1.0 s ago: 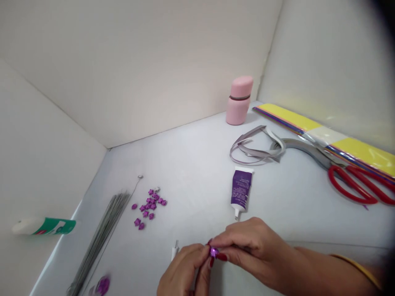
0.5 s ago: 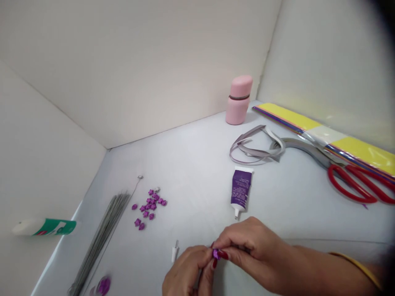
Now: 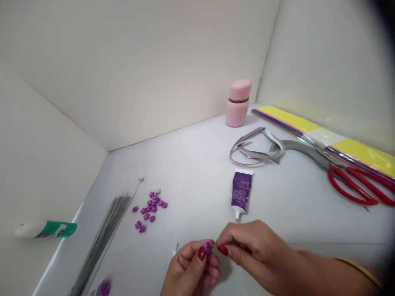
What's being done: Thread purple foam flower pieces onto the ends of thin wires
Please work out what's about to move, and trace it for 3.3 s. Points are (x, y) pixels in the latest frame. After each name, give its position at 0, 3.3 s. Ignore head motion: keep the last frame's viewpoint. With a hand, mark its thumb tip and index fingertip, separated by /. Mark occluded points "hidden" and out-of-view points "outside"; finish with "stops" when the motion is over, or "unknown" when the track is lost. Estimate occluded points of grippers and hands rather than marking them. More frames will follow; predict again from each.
purple foam flower piece: (207, 247) (209, 257)
left hand: (211, 249)/(213, 247) (212, 263)/(207, 249)
right hand: (227, 246)/(219, 255) (216, 248)/(216, 258)

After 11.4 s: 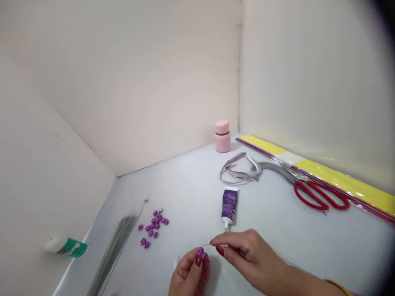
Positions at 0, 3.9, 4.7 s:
purple foam flower piece: (201, 253) (208, 260) (212, 264)
thin wire: (290, 264) (285, 243) (307, 264)
left hand: (204, 253)/(200, 251) (211, 266)/(208, 260) (216, 267)/(213, 260)
right hand: (222, 250)/(214, 258) (227, 237)/(221, 244) (236, 262)/(225, 263)

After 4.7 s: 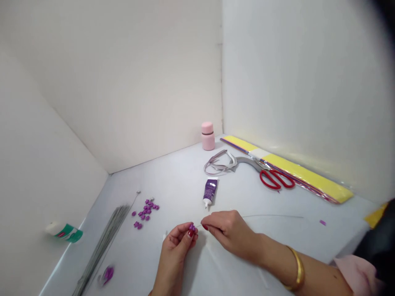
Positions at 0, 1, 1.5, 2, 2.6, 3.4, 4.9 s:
purple foam flower piece: (192, 227) (214, 225) (227, 224) (265, 226) (345, 243) (347, 246) hidden
thin wire: (253, 216) (300, 209) hidden hidden outside outside hidden
purple glue tube: (210, 192) (232, 195) (270, 201) stops
right hand: (209, 224)/(202, 227) (241, 197)/(229, 193) (284, 203)/(268, 197) (304, 217)/(293, 225) (364, 248)/(346, 259) (373, 259)/(346, 265) (308, 194)/(293, 197)

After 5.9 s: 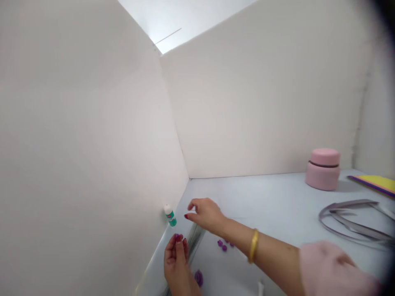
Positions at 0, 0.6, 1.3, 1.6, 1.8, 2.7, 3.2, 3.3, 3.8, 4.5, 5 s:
purple foam flower piece: (179, 238) (202, 237) outside outside outside outside outside outside outside (332, 294) outside
green and white glue tube: (170, 215) (226, 200) hidden hidden hidden outside outside outside outside outside outside
left hand: (177, 239)/(176, 237) (206, 246)/(202, 238) outside outside outside outside outside outside outside outside outside
right hand: (188, 213)/(192, 211) (224, 210)/(221, 203) unknown

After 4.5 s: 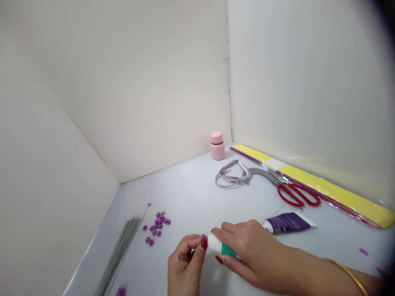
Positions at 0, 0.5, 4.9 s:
purple glue tube: (289, 223) (289, 223) outside
green and white glue tube: (230, 250) (230, 250) (222, 207)
right hand: (223, 254)/(219, 247) (223, 253)/(221, 245) outside

